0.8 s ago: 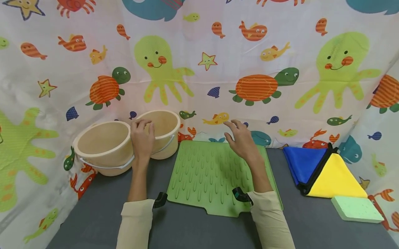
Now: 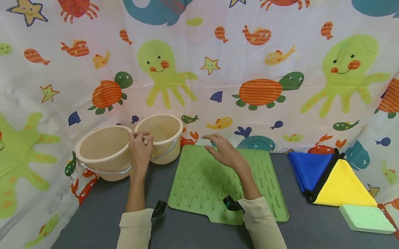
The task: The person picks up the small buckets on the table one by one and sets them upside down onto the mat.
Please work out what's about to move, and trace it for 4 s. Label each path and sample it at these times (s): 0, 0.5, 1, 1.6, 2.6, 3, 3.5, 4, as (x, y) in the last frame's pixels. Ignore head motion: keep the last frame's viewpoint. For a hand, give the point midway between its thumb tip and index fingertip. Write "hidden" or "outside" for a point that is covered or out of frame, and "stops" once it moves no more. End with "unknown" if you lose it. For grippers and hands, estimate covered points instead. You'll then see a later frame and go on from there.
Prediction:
smaller cream plastic bucket: (160, 139) (160, 139) (160, 139) (174, 124) (195, 124) (196, 126) (191, 141) (198, 132)
left hand: (154, 135) (151, 135) (156, 140) (170, 140) (172, 126) (172, 126) (172, 125) (183, 143)
right hand: (205, 142) (193, 148) (188, 149) (203, 128) (218, 130) (218, 135) (209, 143) (217, 140)

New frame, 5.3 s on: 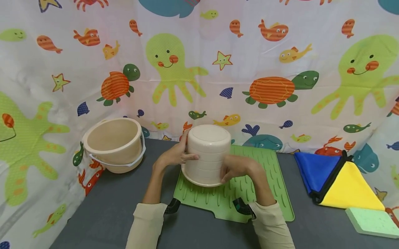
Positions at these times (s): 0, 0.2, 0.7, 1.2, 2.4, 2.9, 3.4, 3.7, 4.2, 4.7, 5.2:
smaller cream plastic bucket: (207, 155) (208, 158) (207, 162) stops
larger cream plastic bucket with label: (115, 145) (115, 145) (115, 145) (115, 145) (115, 145) (115, 145) (115, 145) (115, 145) (146, 147) (149, 146) (151, 144)
left hand: (198, 139) (199, 143) (198, 150) (195, 147) (197, 144) (139, 128) (103, 136) (94, 141) (120, 138) (126, 137) (127, 134)
right hand: (225, 181) (227, 164) (219, 148) stops

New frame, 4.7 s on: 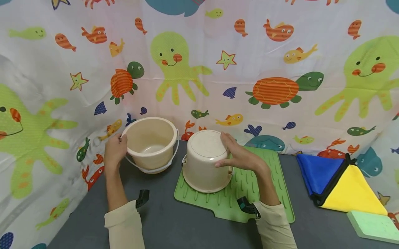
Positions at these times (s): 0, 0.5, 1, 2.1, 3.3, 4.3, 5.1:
larger cream plastic bucket with label: (151, 144) (153, 142) (152, 130) (195, 131) (270, 108) (268, 168) (269, 170)
left hand: (129, 134) (130, 131) (124, 115) (179, 112) (262, 114) (253, 195) (250, 194)
right hand: (220, 146) (219, 137) (198, 126) (231, 137) (295, 121) (288, 156) (287, 155)

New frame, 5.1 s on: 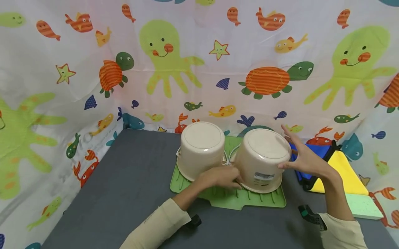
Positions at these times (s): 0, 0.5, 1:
left hand: (244, 184) (257, 149) (259, 149)

